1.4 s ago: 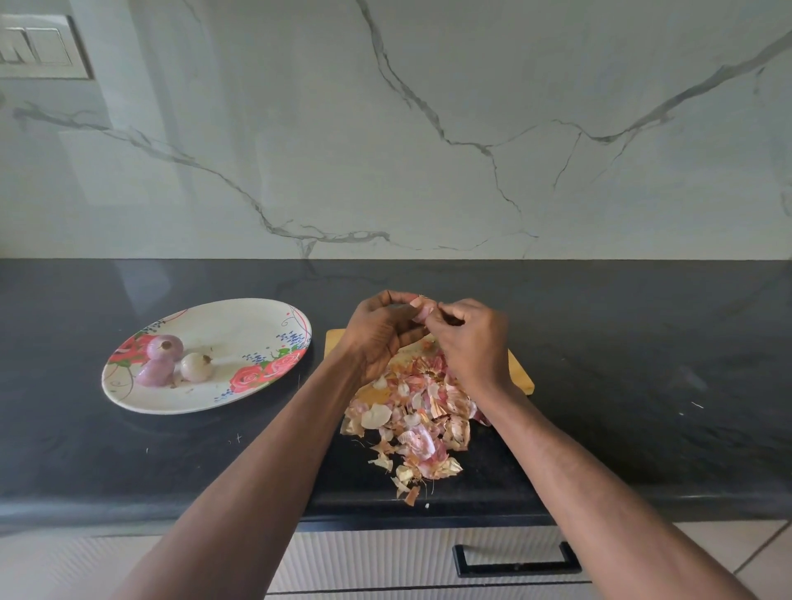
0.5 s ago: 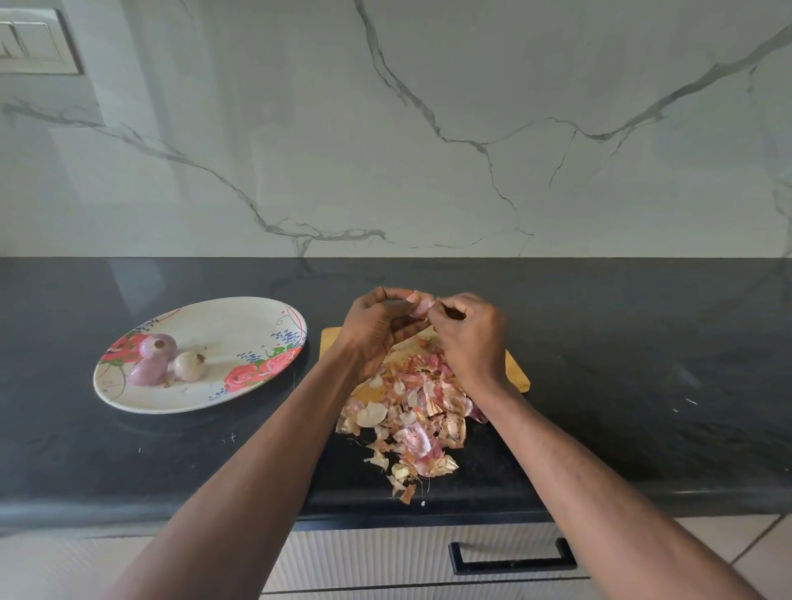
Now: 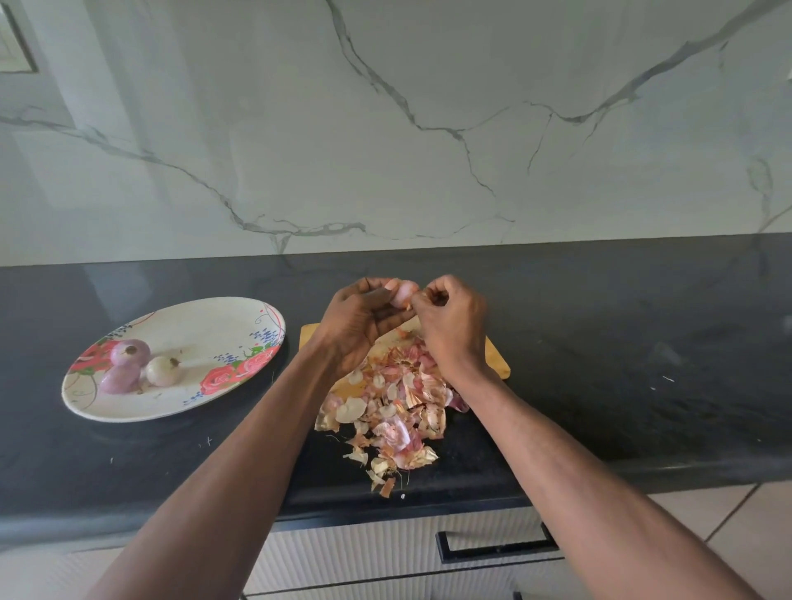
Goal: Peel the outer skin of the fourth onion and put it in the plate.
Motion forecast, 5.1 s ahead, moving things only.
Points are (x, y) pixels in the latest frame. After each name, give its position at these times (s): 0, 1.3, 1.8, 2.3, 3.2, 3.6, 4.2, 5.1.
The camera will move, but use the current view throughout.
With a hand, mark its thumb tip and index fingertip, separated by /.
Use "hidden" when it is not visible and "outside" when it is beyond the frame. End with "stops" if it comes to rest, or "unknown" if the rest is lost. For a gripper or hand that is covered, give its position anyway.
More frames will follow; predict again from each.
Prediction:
left hand: (392, 292)/(400, 288) (405, 305)/(394, 286) (403, 313)/(394, 298) (397, 314)/(390, 314) (395, 312)/(397, 317) (393, 313)/(393, 321) (391, 305)/(392, 318) (378, 320)/(377, 307)
right hand: (414, 293)/(424, 304) (404, 304)/(406, 270) (396, 313)/(399, 279) (397, 315)/(402, 283) (413, 316)/(405, 299) (410, 320)/(401, 302) (408, 321)/(402, 298) (398, 313)/(415, 285)

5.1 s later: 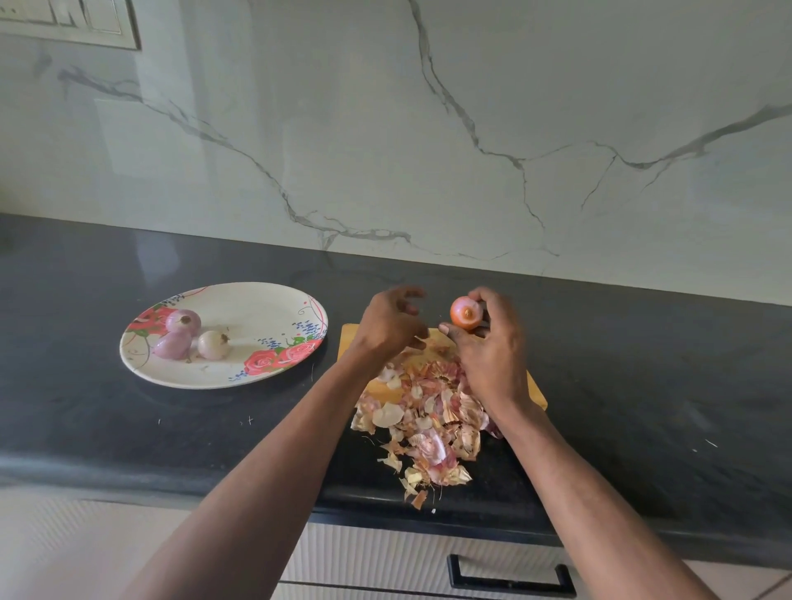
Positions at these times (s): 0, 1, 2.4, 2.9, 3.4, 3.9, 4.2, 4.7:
small red onion: (467, 313) (458, 315) (457, 312) (453, 306) (448, 307) (445, 310) (445, 308) (461, 303)
left hand: (420, 332)/(421, 318) (437, 319)/(448, 310) (432, 317)/(433, 326) (425, 302)/(433, 304) (438, 310)/(444, 307) (434, 315)/(439, 312) (432, 313)/(438, 312) (435, 287)/(434, 304)
right hand: (443, 329)/(465, 304) (438, 329)/(454, 308) (440, 326)/(455, 298) (454, 318)/(453, 287) (451, 320)/(452, 298) (440, 319)/(449, 293) (445, 311)/(450, 299) (463, 302)/(466, 297)

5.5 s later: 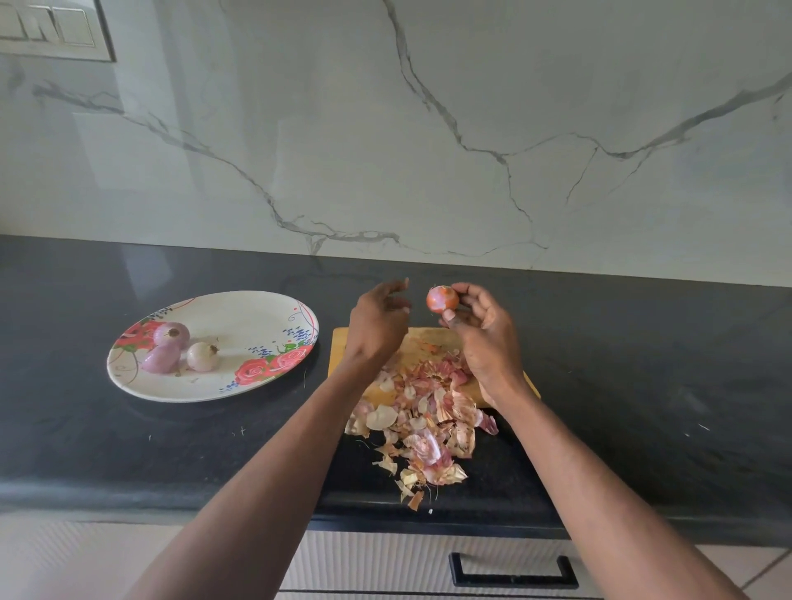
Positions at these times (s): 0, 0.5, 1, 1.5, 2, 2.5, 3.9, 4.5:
small red onion: (442, 299) (432, 301) (434, 308) (429, 320) (433, 317) (429, 311) (434, 315) (436, 316)
left hand: (401, 316)/(405, 292) (404, 320)/(401, 306) (410, 292)/(415, 306) (429, 317)/(435, 315) (431, 309)/(437, 318) (425, 308)/(421, 305) (429, 310)/(434, 305) (429, 316)/(439, 306)
right hand: (442, 316)/(449, 289) (438, 314)/(440, 292) (444, 309)/(440, 304) (429, 320)/(427, 321) (442, 318)/(437, 317) (443, 312)/(434, 314) (437, 308)/(442, 336) (440, 313)/(444, 329)

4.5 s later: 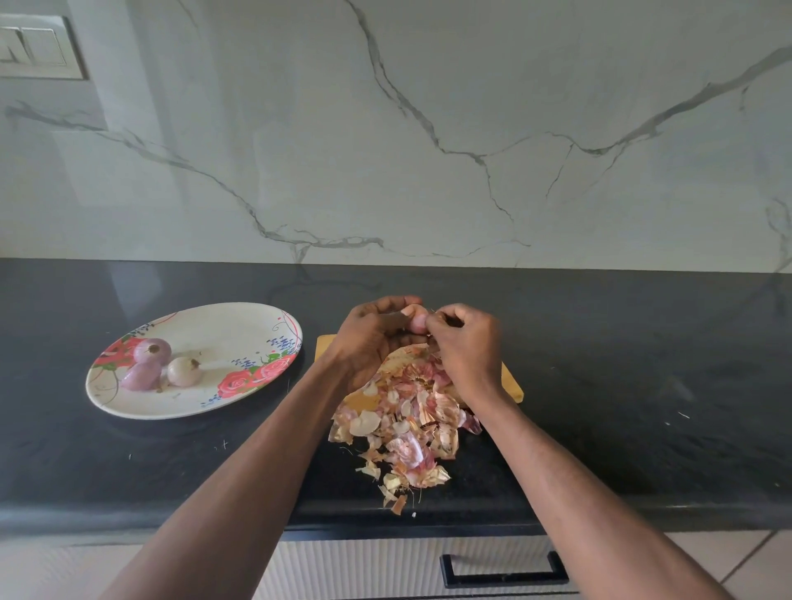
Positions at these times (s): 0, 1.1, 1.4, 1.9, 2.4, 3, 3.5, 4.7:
left hand: (410, 319)/(420, 309) (411, 317)/(410, 312) (401, 313)/(406, 309) (423, 314)/(409, 308) (415, 314)/(413, 310) (408, 311)/(404, 301) (421, 314)/(415, 308) (407, 310)/(413, 309)
right hand: (421, 316)/(426, 331) (421, 309)/(420, 316) (426, 308)/(420, 312) (420, 309)/(428, 335) (424, 313)/(437, 334) (416, 307)/(413, 309) (421, 314)/(423, 319) (414, 305)/(410, 314)

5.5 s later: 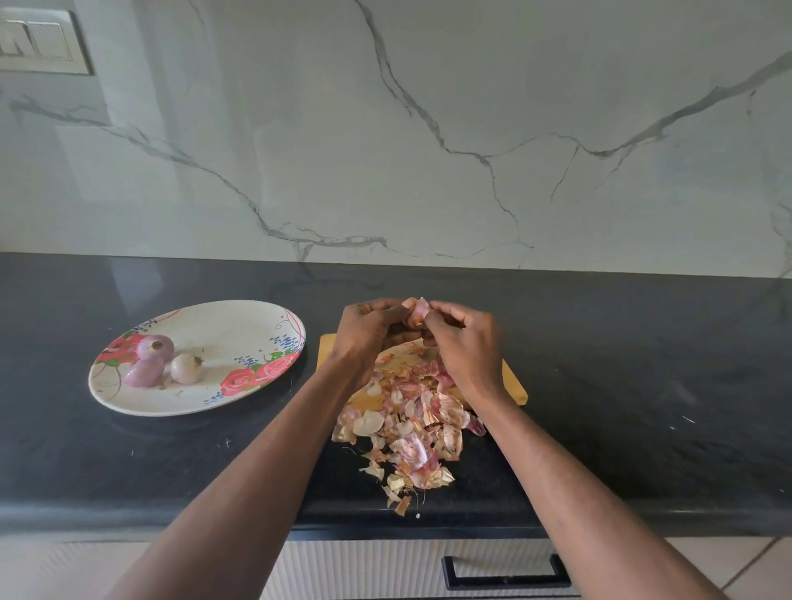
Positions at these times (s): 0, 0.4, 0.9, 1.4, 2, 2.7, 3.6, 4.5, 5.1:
right hand: (423, 306)/(419, 303) (430, 313)/(436, 337) (440, 307)/(435, 306) (420, 310)/(424, 310) (428, 315)/(429, 322) (417, 315)/(420, 332) (416, 314)/(419, 309) (425, 318)/(434, 336) (409, 313)/(422, 298)

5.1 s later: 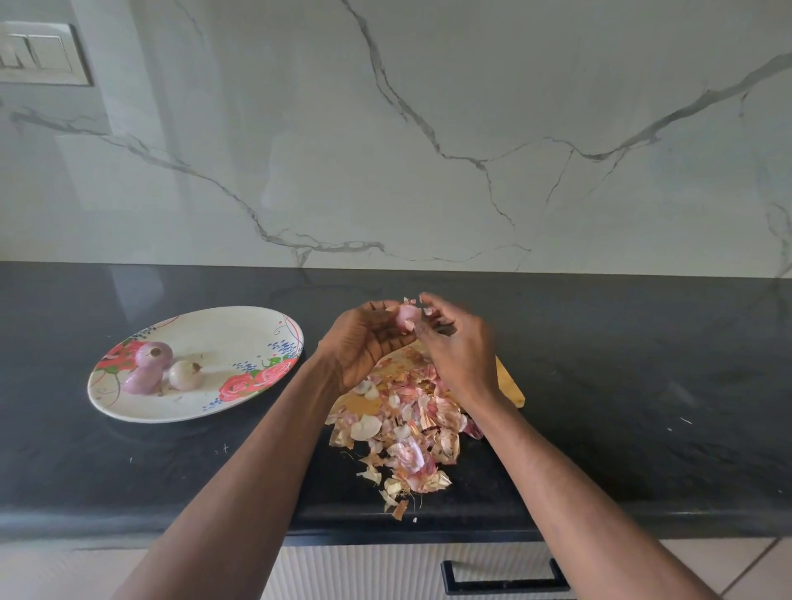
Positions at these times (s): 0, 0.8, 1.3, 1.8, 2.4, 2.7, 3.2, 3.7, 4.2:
small red onion: (410, 317) (395, 305) (406, 318) (402, 313) (407, 321) (407, 319) (415, 326) stops
left hand: (395, 318)/(407, 310) (381, 307)/(392, 298) (400, 316)/(407, 307) (395, 311)/(403, 308) (399, 314)/(404, 313) (398, 313)/(406, 316) (411, 322)/(419, 323) (405, 319)/(415, 321) (413, 317)/(416, 321)
right hand: (404, 318)/(417, 302) (425, 327)/(420, 320) (421, 318)/(418, 328) (428, 333)/(422, 334) (437, 325)/(429, 321) (413, 317)/(410, 318) (413, 322)/(413, 334) (418, 322)/(422, 334) (418, 326)/(412, 332)

